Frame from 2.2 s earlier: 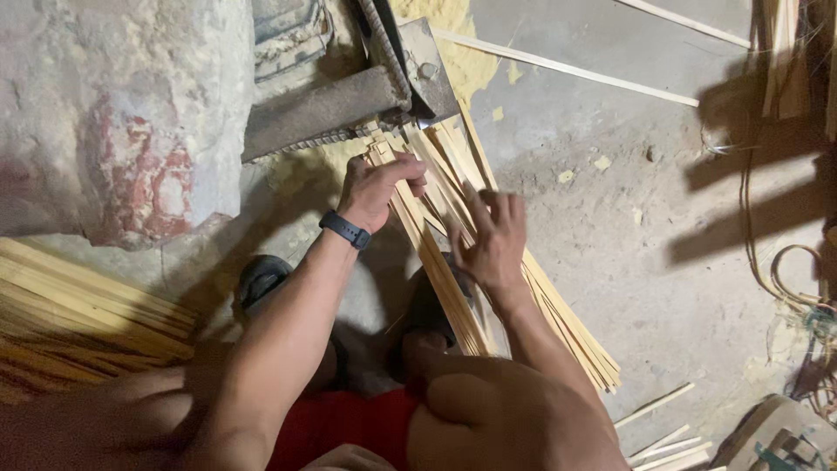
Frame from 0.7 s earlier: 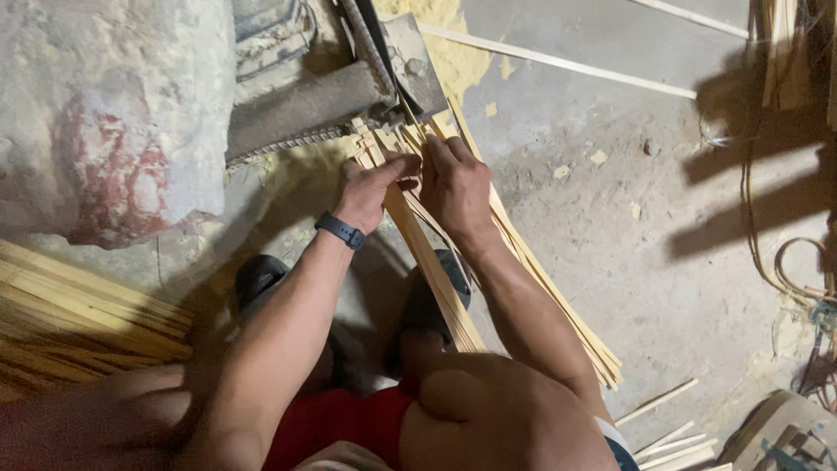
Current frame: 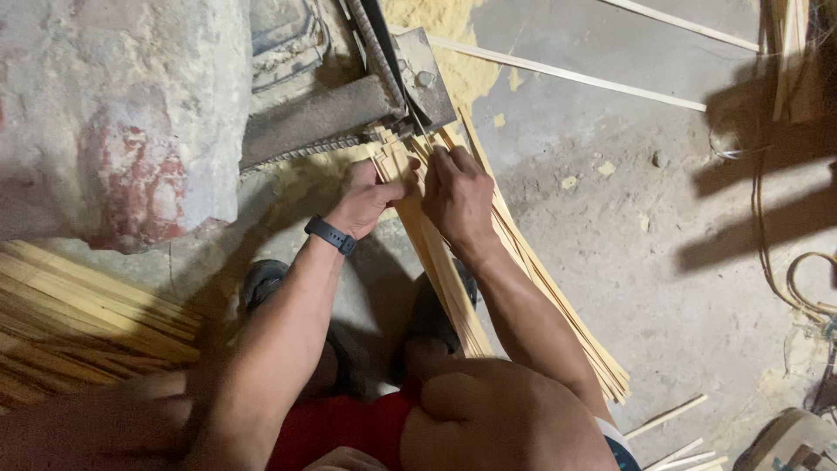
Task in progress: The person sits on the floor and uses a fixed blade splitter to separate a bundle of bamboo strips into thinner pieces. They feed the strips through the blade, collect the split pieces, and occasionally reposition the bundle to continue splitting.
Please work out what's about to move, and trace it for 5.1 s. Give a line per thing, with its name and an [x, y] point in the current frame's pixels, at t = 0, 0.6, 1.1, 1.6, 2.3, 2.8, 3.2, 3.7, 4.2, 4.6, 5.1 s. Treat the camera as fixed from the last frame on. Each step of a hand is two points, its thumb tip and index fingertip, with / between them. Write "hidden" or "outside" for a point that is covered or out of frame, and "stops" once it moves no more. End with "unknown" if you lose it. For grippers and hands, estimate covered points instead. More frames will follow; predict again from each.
left hand: [406, 187]/[416, 167] [417, 182]/[422, 167] [422, 175]/[421, 178] [412, 181]/[418, 163] [421, 181]/[423, 166] [411, 180]/[416, 169] [427, 176]/[422, 167] [411, 178]/[410, 171] [416, 186]/[423, 164] [422, 187]/[418, 179] [412, 190]/[419, 175]
right hand: [434, 162]/[433, 150] [449, 201]/[448, 194] [454, 205]/[457, 188] [436, 159]/[435, 171] [467, 217]/[464, 203] [420, 165]/[430, 169] [460, 221]/[460, 207] [444, 172]/[438, 161] [451, 183]/[449, 185] [468, 202]/[463, 187] [441, 164]/[437, 171]

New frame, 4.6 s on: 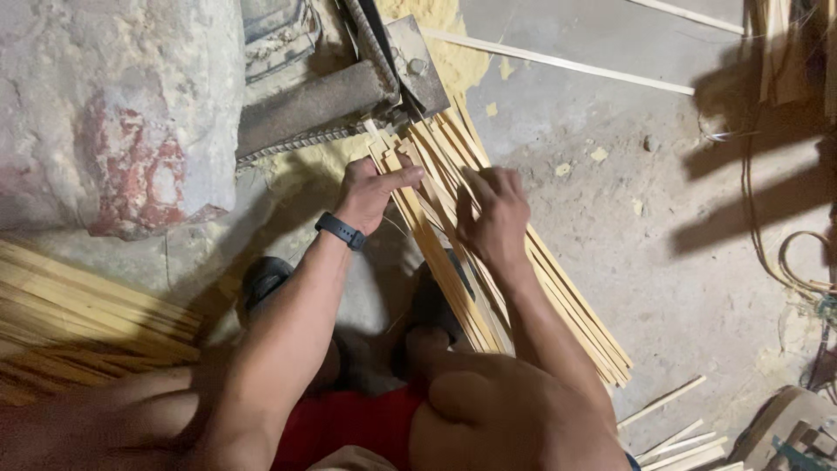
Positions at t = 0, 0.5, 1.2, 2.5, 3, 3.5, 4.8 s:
left hand: [417, 177]/[413, 169] [407, 181]/[414, 165] [410, 169]/[418, 158] [413, 162]/[409, 152] [411, 164]/[413, 149] [419, 166]/[426, 161] [397, 169]/[395, 164]
right hand: [463, 189]/[458, 174] [435, 152]/[431, 160] [447, 168]/[443, 170] [459, 185]/[456, 173] [438, 150]/[437, 156] [474, 232]/[466, 221] [429, 176]/[433, 158]

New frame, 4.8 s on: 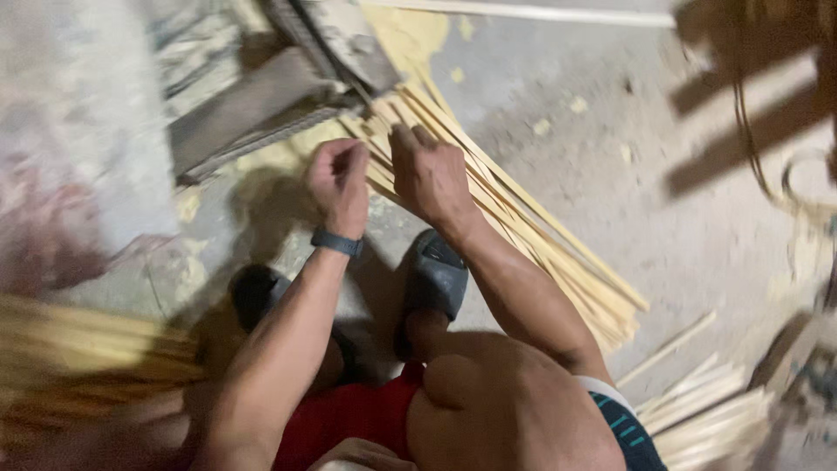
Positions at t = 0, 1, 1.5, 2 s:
pile of thin split bamboo strips: [507, 220] [477, 237] [555, 266] [805, 322]
left hand: [364, 147]/[360, 142] [493, 252]/[504, 240] [520, 254]/[562, 234] [592, 260]/[625, 276]
right hand: [396, 148]/[396, 128] [540, 285]/[527, 286] [614, 265]/[597, 250] unknown

